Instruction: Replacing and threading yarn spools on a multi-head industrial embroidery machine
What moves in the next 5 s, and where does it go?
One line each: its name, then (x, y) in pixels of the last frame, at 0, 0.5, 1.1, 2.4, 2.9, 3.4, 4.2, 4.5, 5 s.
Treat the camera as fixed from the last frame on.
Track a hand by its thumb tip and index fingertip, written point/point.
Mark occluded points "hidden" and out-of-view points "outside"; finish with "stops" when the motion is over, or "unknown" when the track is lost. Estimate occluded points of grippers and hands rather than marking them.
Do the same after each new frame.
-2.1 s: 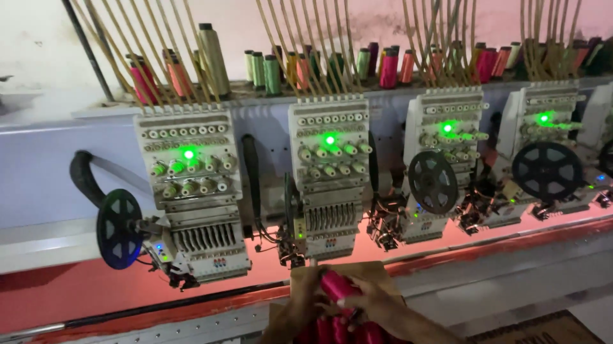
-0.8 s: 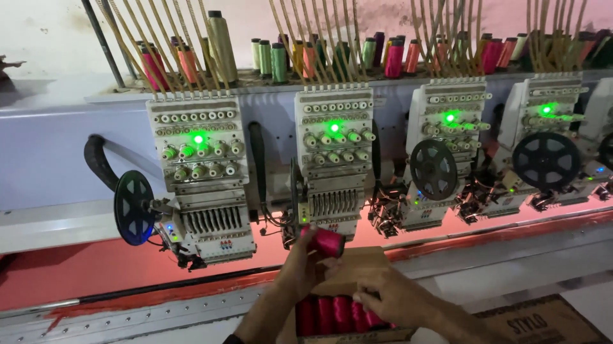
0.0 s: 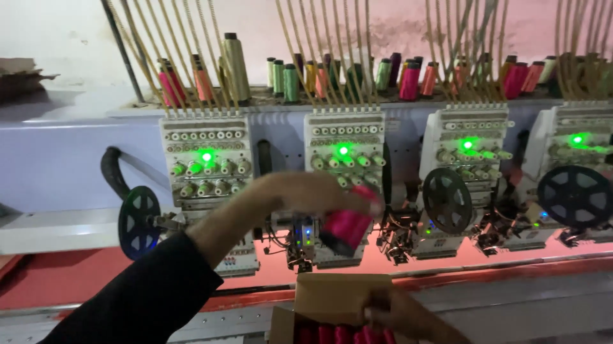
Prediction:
pink thread spool: (350, 222) (343, 207) (285, 137) (237, 88) (256, 82) (269, 90) (283, 73) stops
light green thread spool: (291, 83) (291, 83) (291, 83) (297, 73) (263, 47) (285, 92) (291, 118) (287, 116) (293, 133)
left hand: (375, 201)/(339, 223) (363, 205)/(327, 214) (313, 140)/(283, 148) (258, 95)/(253, 101) (270, 98)/(260, 97) (284, 94)/(274, 98) (289, 95)/(295, 106) (285, 100)/(294, 104) (273, 81)/(284, 84)
right hand: (365, 312)/(363, 307) (359, 230)/(359, 195) (305, 166)/(312, 142) (280, 88)/(288, 79) (263, 63)/(256, 61) (276, 86)/(297, 73) (290, 110)/(295, 109) (290, 107)/(297, 112) (295, 129)/(297, 131)

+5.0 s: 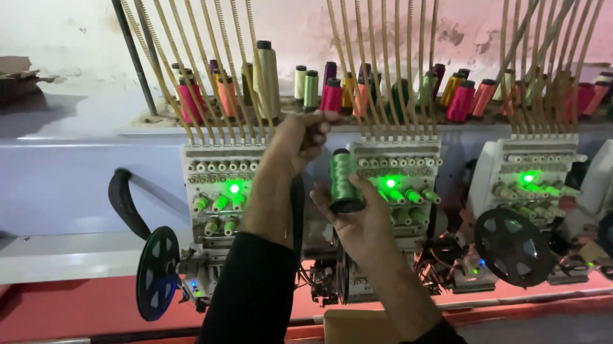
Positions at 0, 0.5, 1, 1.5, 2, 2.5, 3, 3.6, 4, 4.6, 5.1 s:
light green thread spool: (345, 181) (391, 153) (380, 82) (312, 83) (313, 107) (361, 111) (405, 178) (451, 200) (464, 232) (425, 259) (383, 253)
left hand: (321, 115)/(333, 120) (296, 107)/(307, 119) (296, 108)/(303, 114) (308, 113)/(311, 116) (323, 106)/(329, 101) (302, 100)/(312, 101) (295, 110)/(299, 111) (275, 114)/(279, 119) (272, 115)/(280, 117) (321, 100)/(311, 112) (322, 88)/(328, 92)
right hand: (348, 177)/(348, 176) (411, 144)/(419, 131) (386, 93)/(419, 76) (315, 83)/(337, 73) (334, 111)/(329, 80) (367, 91)/(375, 90) (388, 175)/(372, 152) (407, 179)/(406, 174) (400, 208)/(403, 213) (357, 243)/(360, 244) (338, 248)/(335, 248)

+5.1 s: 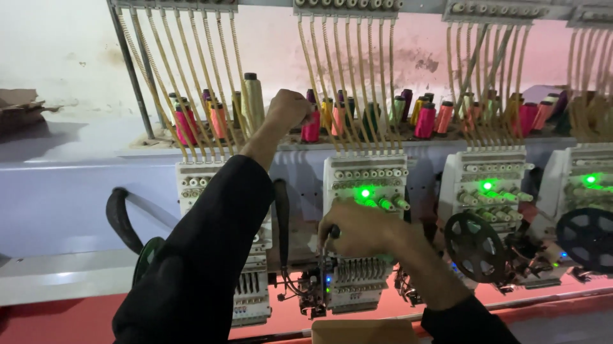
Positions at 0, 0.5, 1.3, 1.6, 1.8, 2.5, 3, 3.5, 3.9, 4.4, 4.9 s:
light green thread spool: (359, 244) (372, 212) (367, 209) (365, 208) (357, 214) (229, 305) outside hidden hidden hidden hidden
left hand: (308, 108)/(313, 111) (335, 160)/(337, 179) (305, 180)/(311, 176) (346, 205)/(346, 161) (366, 204)/(347, 153) (237, 296)/(230, 254) outside unknown
right hand: (322, 244)/(320, 246) (333, 156)/(337, 190) (310, 163)/(339, 192) (343, 145)/(340, 184) (355, 150)/(331, 178) (198, 220)/(199, 219) outside unknown

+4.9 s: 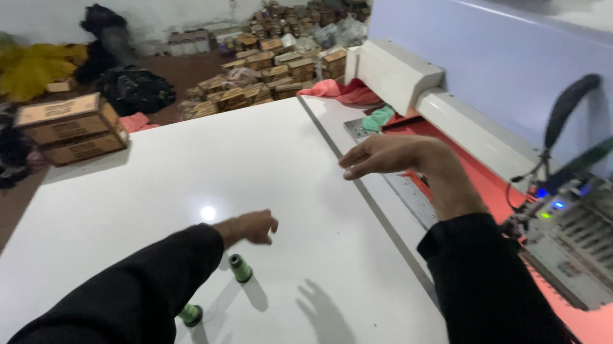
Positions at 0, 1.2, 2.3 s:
left hand: (272, 242)/(273, 233) (533, 323)/(536, 321) outside
right hand: (342, 178)/(343, 163) outside outside

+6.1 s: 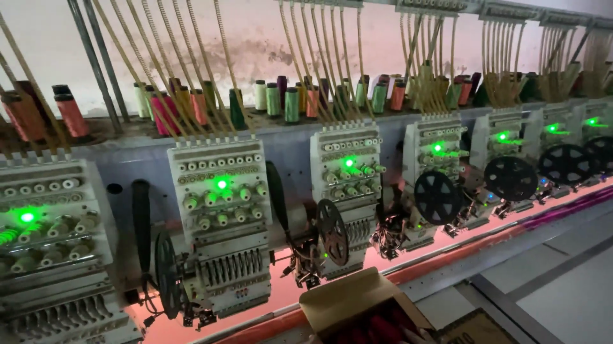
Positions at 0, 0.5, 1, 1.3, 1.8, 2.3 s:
pink thread spool: hidden hidden (430, 323) (447, 270) (370, 186) (344, 105)

